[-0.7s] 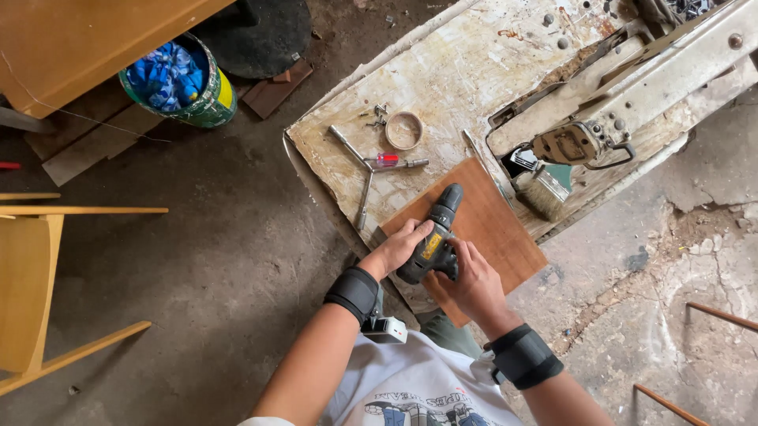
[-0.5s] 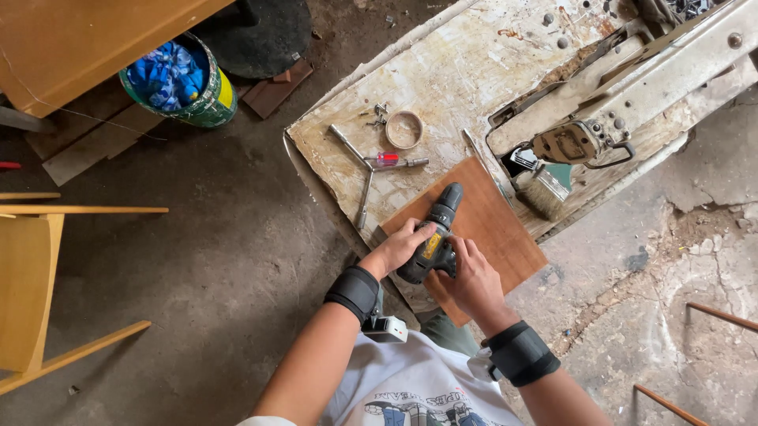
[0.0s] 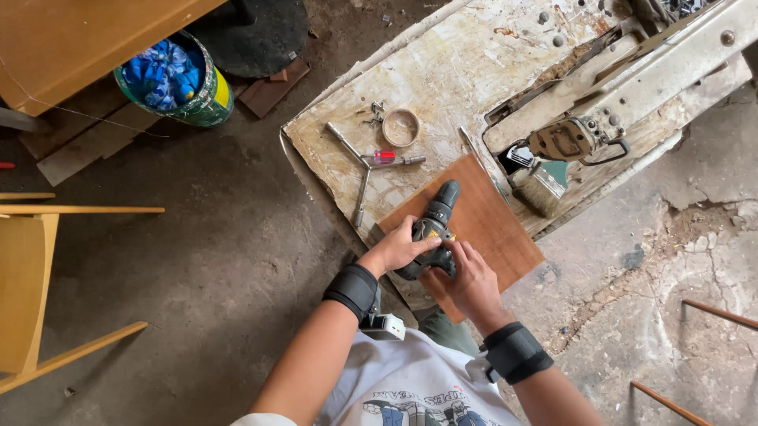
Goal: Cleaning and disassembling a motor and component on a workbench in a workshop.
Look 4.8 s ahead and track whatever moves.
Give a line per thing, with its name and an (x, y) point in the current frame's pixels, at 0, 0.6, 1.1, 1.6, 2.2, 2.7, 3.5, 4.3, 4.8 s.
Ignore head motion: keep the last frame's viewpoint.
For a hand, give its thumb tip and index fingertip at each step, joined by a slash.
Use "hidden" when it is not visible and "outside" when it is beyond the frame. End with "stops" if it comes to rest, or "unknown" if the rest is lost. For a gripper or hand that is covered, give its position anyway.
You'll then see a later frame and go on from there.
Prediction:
black and yellow cordless drill: (429, 240) (429, 239) (429, 241) (432, 242) (434, 241) (445, 242) (451, 249) (550, 256) (613, 267)
left hand: (437, 242)/(421, 226) (436, 242)/(423, 229) (436, 238)/(420, 228) (438, 238)/(421, 223) (429, 239)/(430, 224) (437, 248)/(436, 225) (448, 264)/(447, 228) (536, 292)/(530, 222) (581, 301)/(583, 224)
right hand: (433, 272)/(444, 244) (432, 272)/(447, 244) (432, 270)/(447, 242) (459, 244)/(452, 239) (462, 243)/(454, 235) (469, 250)/(459, 239) (472, 257)/(466, 233) (538, 293)/(561, 211) (576, 304)/(594, 231)

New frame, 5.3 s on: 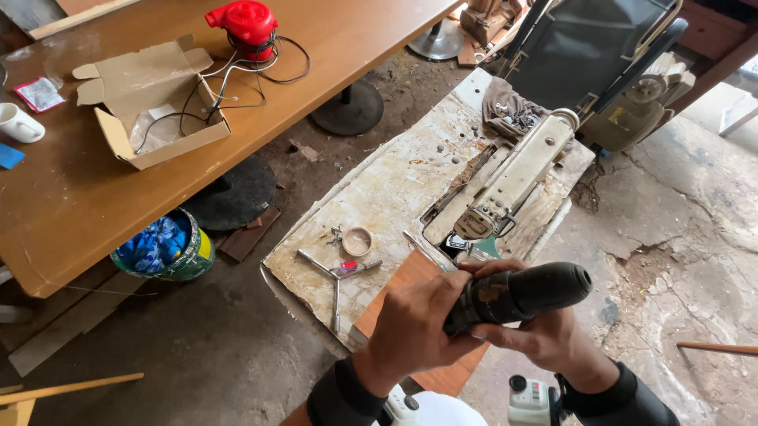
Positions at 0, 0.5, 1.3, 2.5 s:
black and yellow cordless drill: (502, 299) (508, 297) (443, 292) (423, 307)
left hand: (488, 331)/(467, 273) (495, 334)/(474, 272) (452, 311)/(443, 276) (431, 326)/(420, 274)
right hand: (480, 334)/(479, 277) (486, 333)/(486, 274) (474, 344)/(488, 317) (498, 364)/(487, 326)

